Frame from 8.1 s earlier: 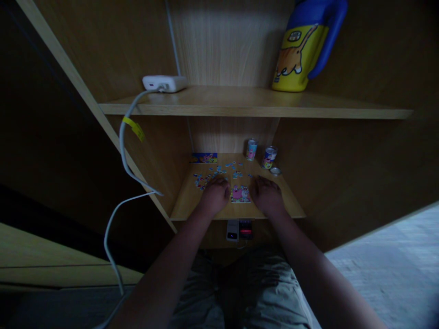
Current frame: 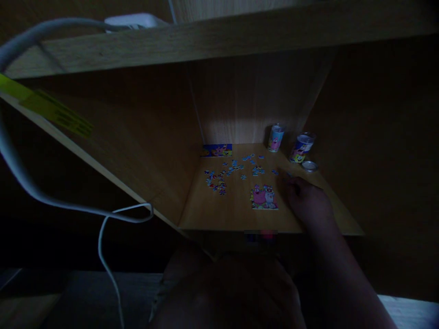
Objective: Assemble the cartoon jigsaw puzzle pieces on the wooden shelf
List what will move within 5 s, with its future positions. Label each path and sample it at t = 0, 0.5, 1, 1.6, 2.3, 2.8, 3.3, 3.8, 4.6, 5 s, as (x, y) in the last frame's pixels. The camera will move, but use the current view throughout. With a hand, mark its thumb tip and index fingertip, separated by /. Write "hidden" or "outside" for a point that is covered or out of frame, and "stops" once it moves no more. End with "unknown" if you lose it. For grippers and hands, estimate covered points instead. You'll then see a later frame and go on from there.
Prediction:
right hand: (289, 186)/(286, 185) (285, 188)/(285, 188) (290, 186)/(287, 183) (290, 187)/(289, 186) (285, 186)/(286, 184) (285, 185)/(285, 185) (285, 186)/(284, 184) (304, 185)/(301, 179) (296, 186)/(295, 179) (290, 185)/(289, 179)

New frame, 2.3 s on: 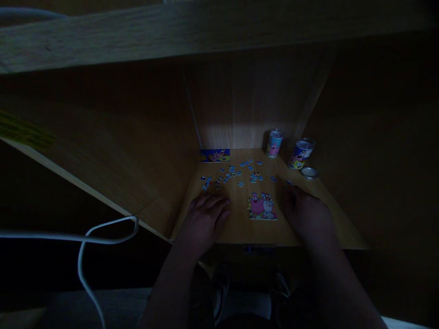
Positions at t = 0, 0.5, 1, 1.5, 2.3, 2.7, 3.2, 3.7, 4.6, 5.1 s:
right hand: (285, 194)/(286, 192) (285, 194)/(285, 192) (285, 194)/(284, 191) (305, 194)/(302, 186) (297, 194)/(296, 187) (291, 193)/(289, 187) (281, 185)/(278, 185) (259, 173)/(257, 174) (251, 161)/(246, 163) (253, 164)/(249, 161)

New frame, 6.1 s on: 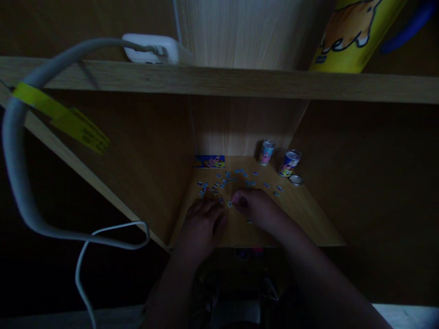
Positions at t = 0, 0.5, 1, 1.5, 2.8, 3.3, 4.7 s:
left hand: (223, 217)/(226, 212) (226, 211)/(230, 207) (224, 202)/(235, 200) (230, 205)/(235, 206) (224, 206)/(236, 206) (228, 207)/(237, 209) (238, 213)/(238, 206)
right hand: (238, 207)/(233, 207) (257, 203)/(252, 204) (250, 209)/(246, 209) (240, 214)/(239, 213) (236, 215)/(237, 212) (236, 215)/(236, 212) (253, 209)/(249, 206)

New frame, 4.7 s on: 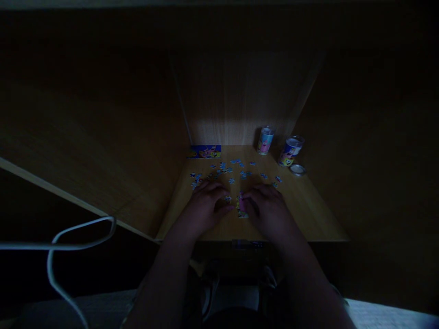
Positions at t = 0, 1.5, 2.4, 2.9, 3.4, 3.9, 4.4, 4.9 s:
left hand: (230, 206)/(231, 199) (231, 203)/(232, 202) (230, 202)/(230, 201) (234, 211)/(236, 207) stops

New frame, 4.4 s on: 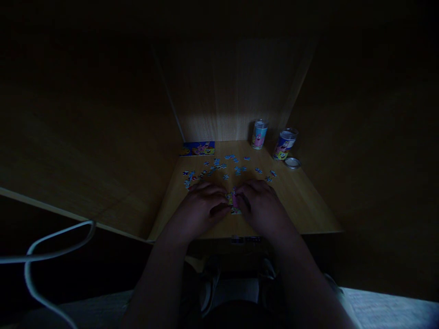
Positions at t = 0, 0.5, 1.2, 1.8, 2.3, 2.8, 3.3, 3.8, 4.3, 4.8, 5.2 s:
left hand: (229, 209)/(230, 209) (229, 208)/(231, 206) (227, 205)/(234, 206) (228, 204)/(234, 204) (259, 256)/(261, 258) unknown
right hand: (239, 198)/(237, 197) (239, 198)/(236, 197) (279, 192)/(267, 183) (288, 187)/(282, 178) (271, 185)/(271, 184) (269, 186)/(270, 188) (270, 186)/(270, 187) (265, 188)/(265, 187) (237, 202)/(238, 197) (237, 203)/(237, 201) (236, 204)/(236, 201)

